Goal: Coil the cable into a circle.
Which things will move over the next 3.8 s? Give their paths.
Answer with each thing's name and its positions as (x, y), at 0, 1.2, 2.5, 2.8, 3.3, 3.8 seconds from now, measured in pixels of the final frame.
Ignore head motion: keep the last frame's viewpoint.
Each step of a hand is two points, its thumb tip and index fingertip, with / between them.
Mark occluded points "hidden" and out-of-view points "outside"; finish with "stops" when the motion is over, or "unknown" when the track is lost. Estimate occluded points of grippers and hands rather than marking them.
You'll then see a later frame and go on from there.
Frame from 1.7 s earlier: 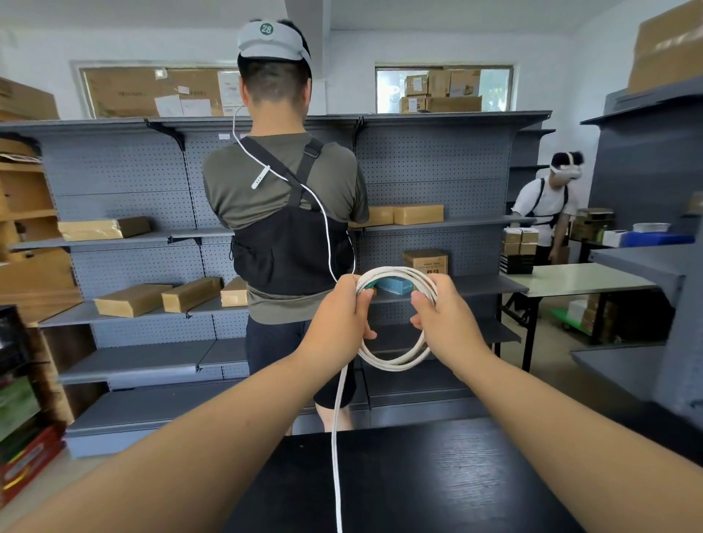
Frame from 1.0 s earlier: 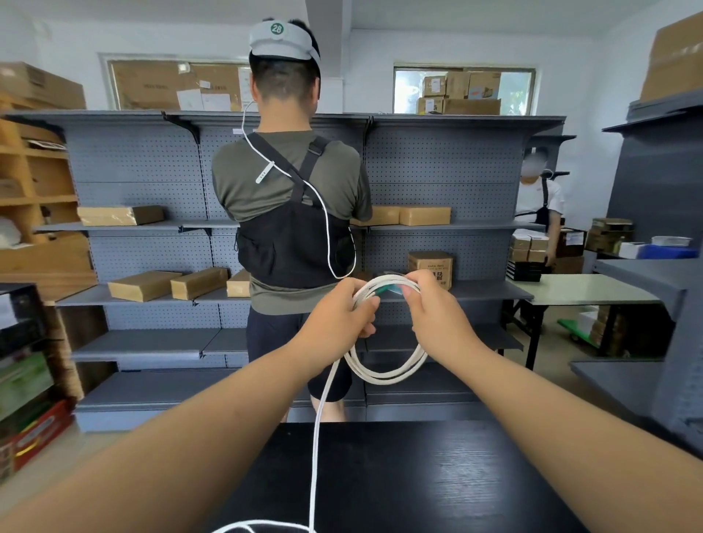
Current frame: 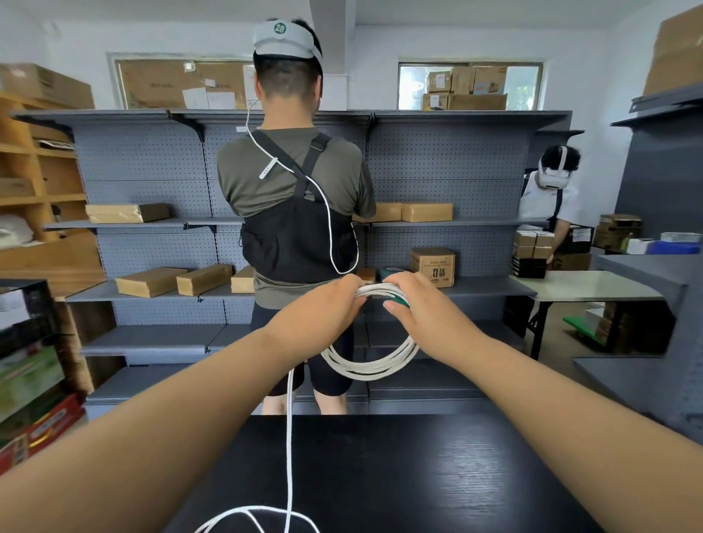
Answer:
white cable with green connector: (371, 333) (358, 327) (393, 315) (380, 319) (352, 322) (357, 320)
left hand: (367, 290)/(358, 291) (348, 294)/(348, 315) (371, 297)/(377, 312) (354, 285)/(355, 299) (331, 276)/(328, 287) (342, 303)/(343, 311)
right hand: (381, 295)/(379, 277) (380, 286)/(379, 284) (424, 271)/(417, 275) (410, 285)/(403, 291) (365, 281)/(365, 264) (374, 277)/(372, 283)

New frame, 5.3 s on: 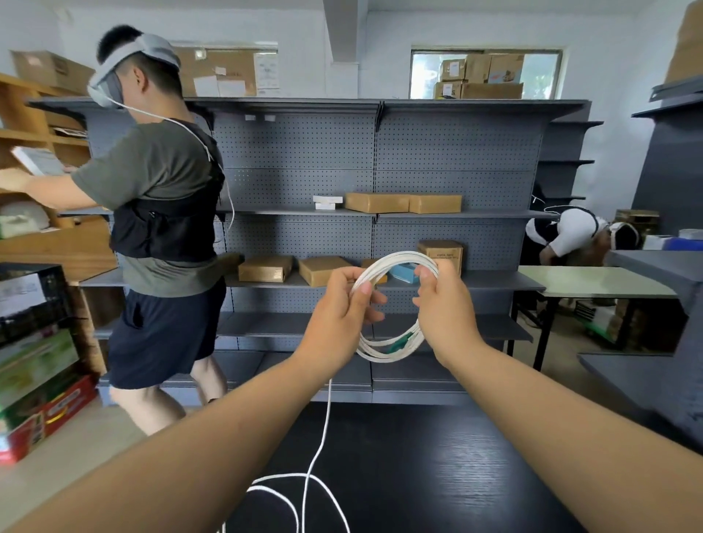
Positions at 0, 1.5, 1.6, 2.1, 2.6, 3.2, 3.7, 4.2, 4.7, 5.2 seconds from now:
white cable with green connector: (393, 309) (372, 298) (380, 300) (409, 332) (401, 308) (363, 301) (341, 317) (357, 311) (381, 336) (387, 320)
left hand: (367, 277)/(375, 278) (345, 269)/(345, 286) (352, 268)/(350, 287) (391, 289)/(388, 302) (337, 258)/(379, 277) (338, 260)/(338, 274) (334, 279)/(340, 270) (344, 276)/(342, 287) (388, 292)/(380, 299) (369, 296)/(373, 299)
right hand: (423, 262)/(416, 269) (404, 258)/(393, 267) (411, 263)/(401, 272) (416, 282)/(411, 279) (423, 267)/(419, 277) (391, 272)/(387, 267) (351, 271)/(352, 273) (378, 274)/(375, 269) (399, 283)/(390, 284) (417, 272)/(406, 271)

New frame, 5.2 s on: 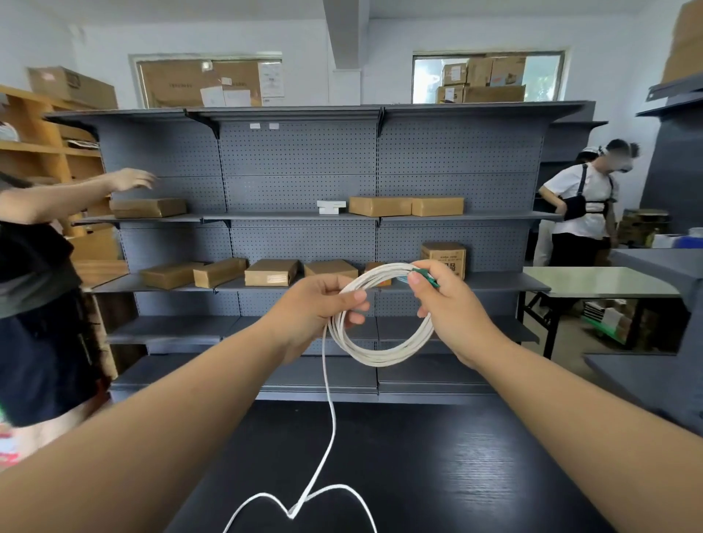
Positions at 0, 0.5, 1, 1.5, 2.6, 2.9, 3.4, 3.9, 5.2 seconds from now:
white cable with green connector: (382, 315) (357, 307) (349, 290) (364, 293) (402, 290) (377, 293) (340, 308) (343, 299) (378, 328)
left hand: (365, 293)/(368, 295) (343, 296)/(342, 282) (327, 261)/(336, 253) (341, 251)/(351, 258) (372, 264)/(380, 261) (343, 256)/(352, 252) (336, 260)/(346, 258) (325, 260)/(335, 263) (384, 275)/(375, 295)
right hand: (410, 270)/(400, 269) (379, 270)/(371, 268) (383, 249)/(375, 244) (389, 264)/(382, 256) (436, 260)/(424, 265) (407, 274)/(400, 273) (357, 268)/(355, 256) (369, 254)/(364, 252) (395, 286)/(390, 272)

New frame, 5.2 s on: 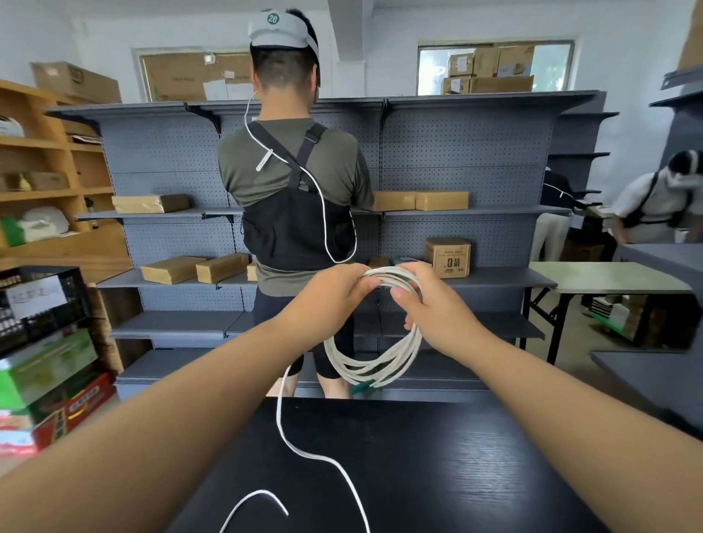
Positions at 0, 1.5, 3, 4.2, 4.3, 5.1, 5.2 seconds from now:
white cable with green connector: (373, 327) (359, 303) (355, 330) (343, 324) (349, 326) (384, 323) (378, 323)
left hand: (380, 273)/(370, 293) (330, 250)/(347, 277) (336, 288)/(340, 295) (336, 277)/(329, 281) (347, 278)/(340, 278) (366, 302)/(364, 303) (361, 293)/(358, 300)
right hand: (391, 284)/(387, 269) (388, 261)/(384, 262) (368, 282)/(363, 268) (361, 275)/(362, 252) (358, 274)/(360, 246) (408, 263)/(396, 269) (404, 266)/(393, 272)

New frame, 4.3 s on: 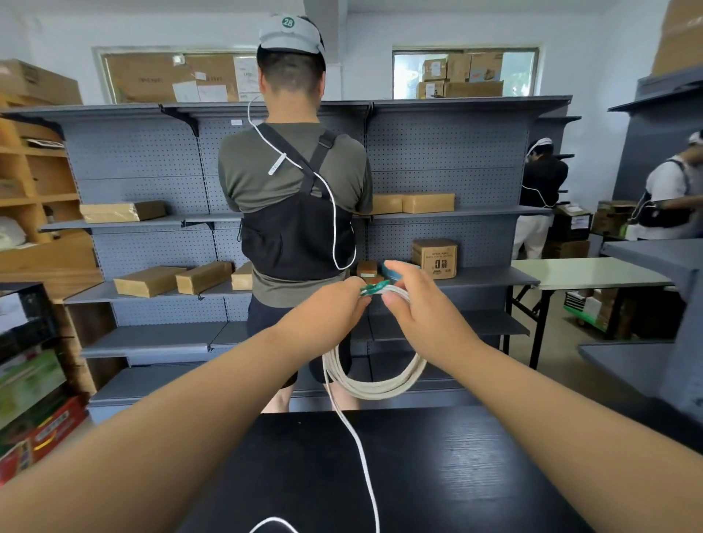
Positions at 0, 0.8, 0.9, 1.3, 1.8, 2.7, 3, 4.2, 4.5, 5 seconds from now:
white cable with green connector: (376, 342) (412, 337) (405, 336) (370, 339) (346, 336) (405, 320) (421, 333) (335, 324) (325, 340) (330, 335)
left hand: (370, 291)/(360, 291) (391, 314)/(389, 316) (385, 306)/(382, 313) (361, 301)/(351, 302) (352, 310)/(344, 302) (392, 292)/(391, 279) (410, 305)/(409, 296) (330, 273)/(326, 268) (328, 294)/(322, 289) (312, 311)/(311, 322)
right hand: (385, 287)/(383, 256) (435, 273)/(420, 279) (430, 276)/(416, 282) (394, 290)/(388, 267) (363, 303)/(361, 303) (422, 282)/(422, 287) (439, 289)/(437, 293) (356, 289)/(356, 275) (344, 300)/(338, 300) (365, 292)/(356, 291)

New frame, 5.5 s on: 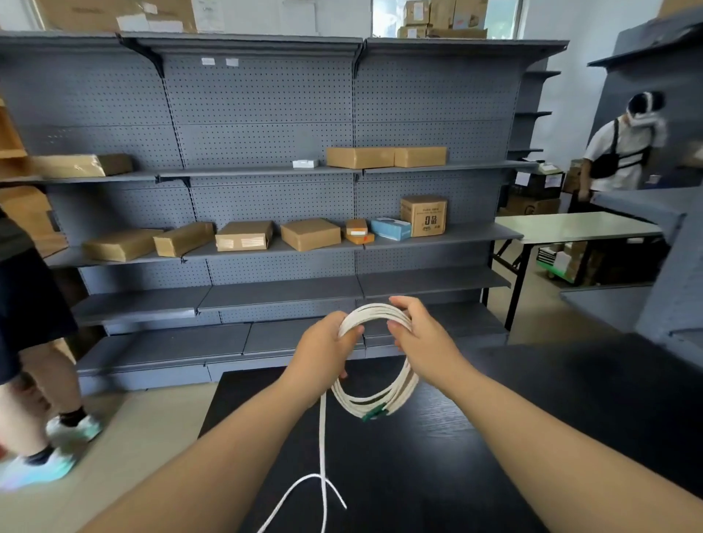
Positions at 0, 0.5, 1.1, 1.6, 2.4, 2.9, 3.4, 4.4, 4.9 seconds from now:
white cable with green connector: (375, 362) (371, 372) (379, 369) (373, 373) (386, 354) (383, 382) (387, 366) (389, 365) (383, 372)
left hand: (357, 320)/(356, 329) (361, 353)/(359, 359) (360, 331)/(364, 341) (347, 317)/(365, 348) (365, 329)/(368, 336) (371, 337)/(363, 344) (373, 344)/(372, 346) (371, 346)/(371, 349) (364, 332)/(358, 337)
right hand: (387, 318)/(385, 297) (392, 328)/(389, 333) (403, 335)/(399, 325) (391, 334)/(389, 339) (417, 324)/(405, 330) (394, 336)/(389, 324) (416, 320)/(407, 325) (413, 316)/(406, 315) (402, 334)/(397, 325)

